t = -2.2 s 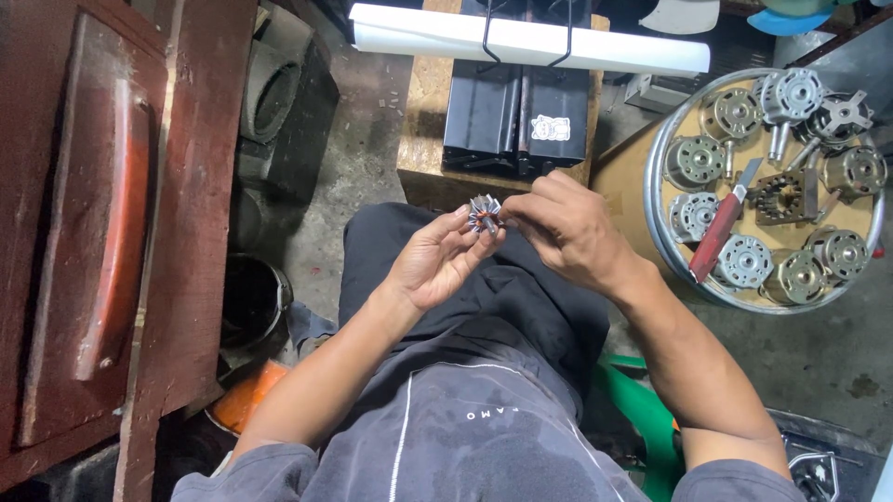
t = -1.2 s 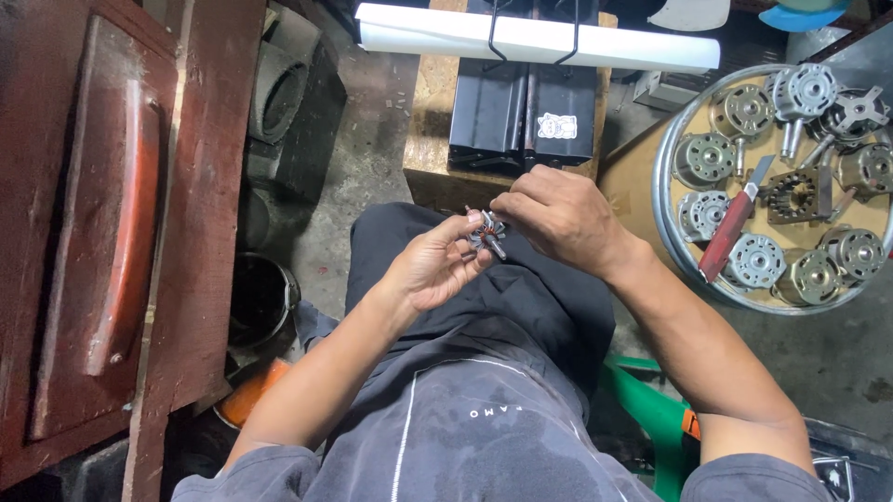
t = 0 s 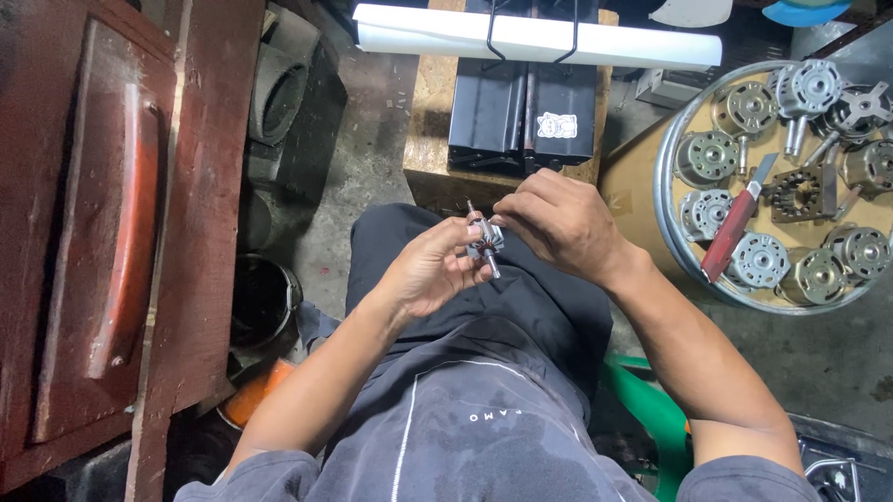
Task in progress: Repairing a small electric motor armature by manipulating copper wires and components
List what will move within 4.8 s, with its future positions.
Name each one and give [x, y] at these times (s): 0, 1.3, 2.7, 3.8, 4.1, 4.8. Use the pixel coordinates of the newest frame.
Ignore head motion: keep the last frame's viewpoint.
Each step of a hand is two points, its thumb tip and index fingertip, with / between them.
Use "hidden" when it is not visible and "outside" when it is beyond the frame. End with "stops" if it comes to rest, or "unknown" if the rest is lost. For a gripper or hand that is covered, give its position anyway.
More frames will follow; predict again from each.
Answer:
left hand: [482, 226]/[478, 225] [491, 231]/[481, 196] [474, 252]/[483, 204] [458, 256]/[480, 217] [459, 258]/[478, 220] [451, 249]/[472, 206]
right hand: [500, 211]/[501, 208] [500, 203]/[499, 201] [507, 218]/[507, 219] [502, 227]/[502, 223] [501, 233]/[502, 229] [499, 239]/[496, 234]

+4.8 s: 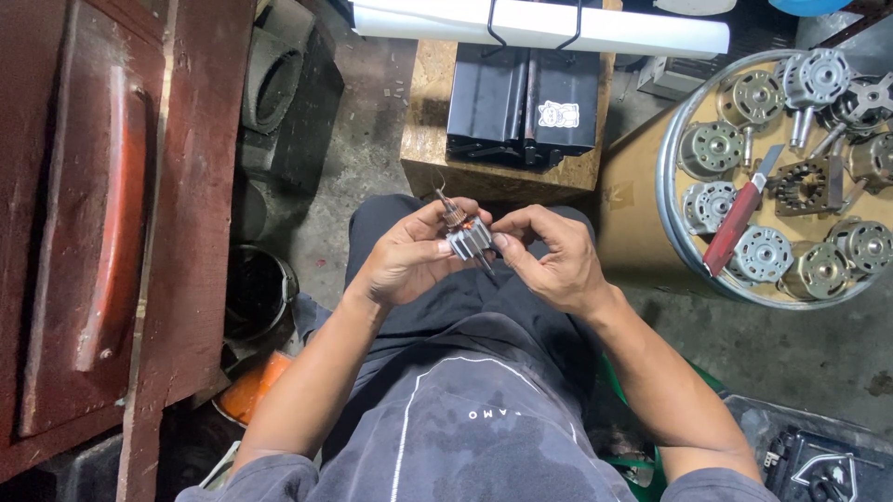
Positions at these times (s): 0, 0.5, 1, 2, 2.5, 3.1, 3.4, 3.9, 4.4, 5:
small motor armature with copper windings: [467, 237] [460, 226] [443, 200] [396, 180] [403, 165] [440, 164] [436, 176] [434, 178] [442, 183] [456, 192]
left hand: [450, 246]/[472, 201] [441, 237]/[463, 188] [420, 211]/[438, 162] [377, 183]/[396, 152] [384, 167]/[404, 137] [415, 168]/[446, 132] [410, 183]/[442, 143] [408, 185]/[437, 143] [416, 191]/[446, 161] [433, 189]/[456, 178]
right hand: [499, 236]/[496, 231] [494, 242]/[489, 240] [496, 241]/[487, 226] [441, 297]/[448, 297] [460, 259]/[462, 248] [487, 200]/[478, 170] [469, 246]/[478, 187] [475, 244]/[467, 224] [480, 235]/[463, 218] [486, 216]/[475, 211]

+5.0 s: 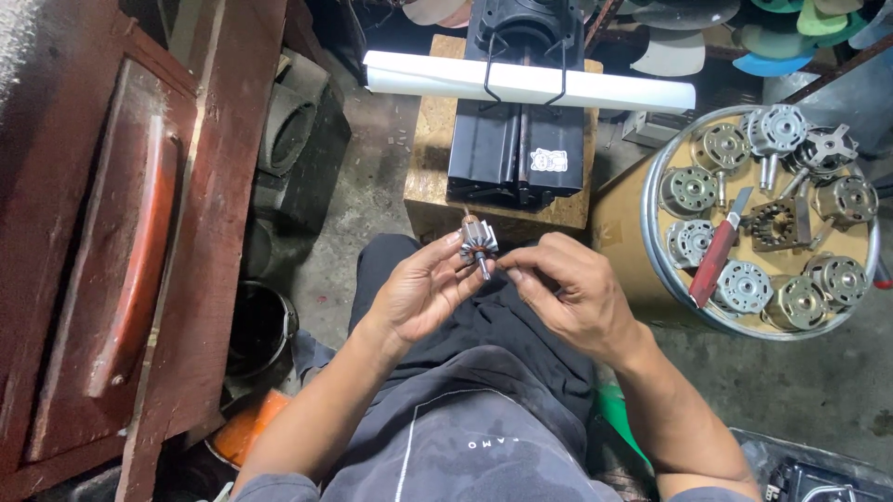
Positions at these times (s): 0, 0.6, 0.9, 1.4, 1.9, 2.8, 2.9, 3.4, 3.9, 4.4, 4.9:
small motor armature with copper windings: [477, 241] [481, 259] [481, 259] [481, 264] [481, 265] [482, 270] [482, 270] [482, 275] [480, 278] [472, 273] [467, 249]
left hand: [456, 239]/[476, 228] [470, 246]/[475, 243] [473, 246]/[475, 241] [490, 282]/[481, 233] [481, 289]/[477, 235] [475, 289]/[481, 239] [474, 289]/[480, 239] [467, 288]/[482, 244] [468, 291]/[481, 249] [458, 284]/[475, 234] [448, 266]/[475, 225]
right hand: [513, 268]/[502, 263] [496, 235]/[490, 235] [496, 232]/[494, 234] [499, 243]/[499, 241] [507, 248]/[511, 247] [508, 251]/[512, 249] [509, 250]/[513, 249] [506, 255]/[512, 253] [506, 258]/[511, 256] [504, 263]/[504, 261] [505, 261]/[495, 256]

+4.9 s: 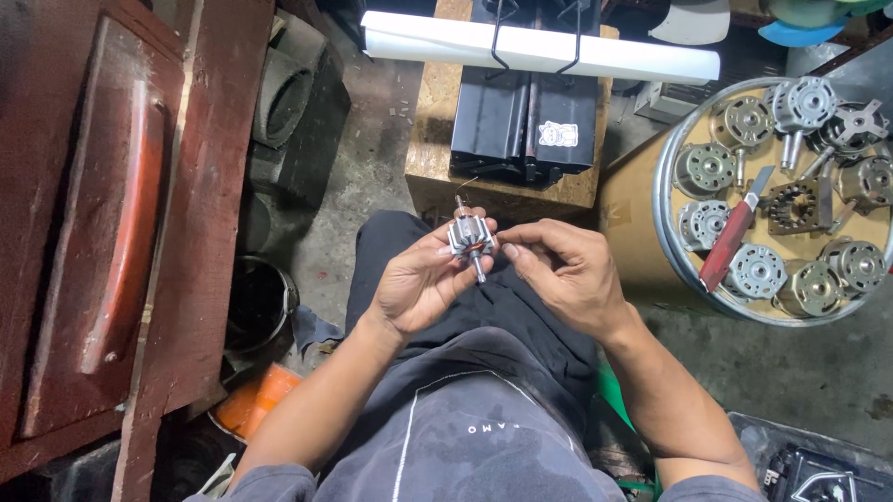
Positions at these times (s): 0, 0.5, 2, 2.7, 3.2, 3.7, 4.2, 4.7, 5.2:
small motor armature with copper windings: [470, 236] [473, 232] [473, 250] [477, 257] [477, 262] [473, 274] [483, 277] stops
left hand: [450, 253]/[479, 211] [452, 253]/[482, 217] [459, 236]/[468, 231] [478, 254]/[470, 235] [482, 279]/[472, 233] [472, 294]/[470, 248] [475, 288]/[487, 246] stops
right hand: [510, 250]/[500, 244] [507, 255]/[498, 247] [492, 236]/[494, 235] [492, 235]/[492, 232] [492, 240]/[492, 238] [483, 254]/[486, 253] [501, 261]/[507, 259] [515, 266]/[527, 271] [519, 265]/[529, 272]

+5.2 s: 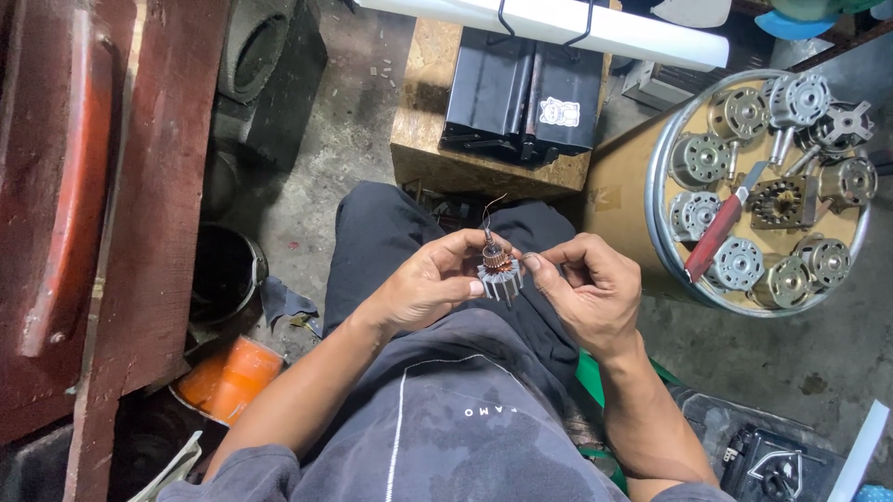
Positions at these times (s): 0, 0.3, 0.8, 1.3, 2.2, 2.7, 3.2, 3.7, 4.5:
small motor armature with copper windings: [500, 273] [499, 275] [495, 275] [488, 243] [494, 178] [495, 199] [499, 216] [511, 222] [505, 224]
left hand: [484, 286]/[504, 240] [481, 288]/[504, 245] [481, 292]/[499, 248] [467, 252]/[495, 214] [470, 182]/[497, 162] [482, 181]/[496, 180] [492, 198]/[500, 190] [514, 221]/[508, 198] [505, 242]/[507, 178]
right hand: [532, 259]/[542, 267] [531, 262]/[542, 269] [528, 263]/[539, 270] [523, 264]/[518, 256] [544, 218]/[534, 208] [562, 222]/[547, 222] [539, 205]/[539, 202] [537, 192]/[536, 192] [540, 204]/[546, 208]

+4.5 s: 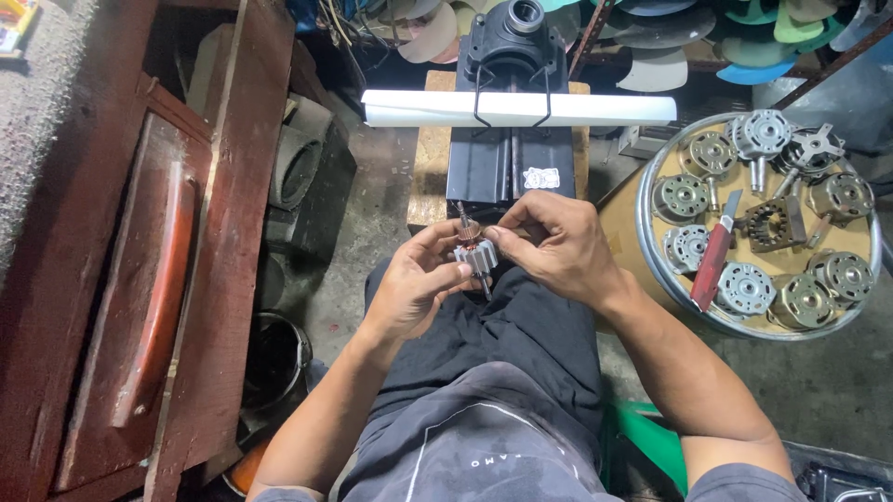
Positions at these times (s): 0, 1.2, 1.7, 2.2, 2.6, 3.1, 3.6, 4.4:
small motor armature with copper windings: [476, 255] [473, 272] [464, 286] [461, 292] [458, 290] [450, 263] [456, 261] [462, 261]
left hand: [476, 268]/[474, 221] [461, 285]/[473, 240] [449, 292]/[470, 256] [443, 296]/[467, 263] [442, 296]/[465, 263] [431, 273]/[459, 243] [437, 271]/[463, 252] [440, 267]/[468, 252]
right hand: [494, 232]/[501, 235] [500, 248]/[512, 254] [491, 263]/[506, 269] [491, 275]/[502, 281] [488, 278]/[500, 285] [480, 280]/[473, 274] [489, 278]/[480, 271] [488, 276]/[479, 270]

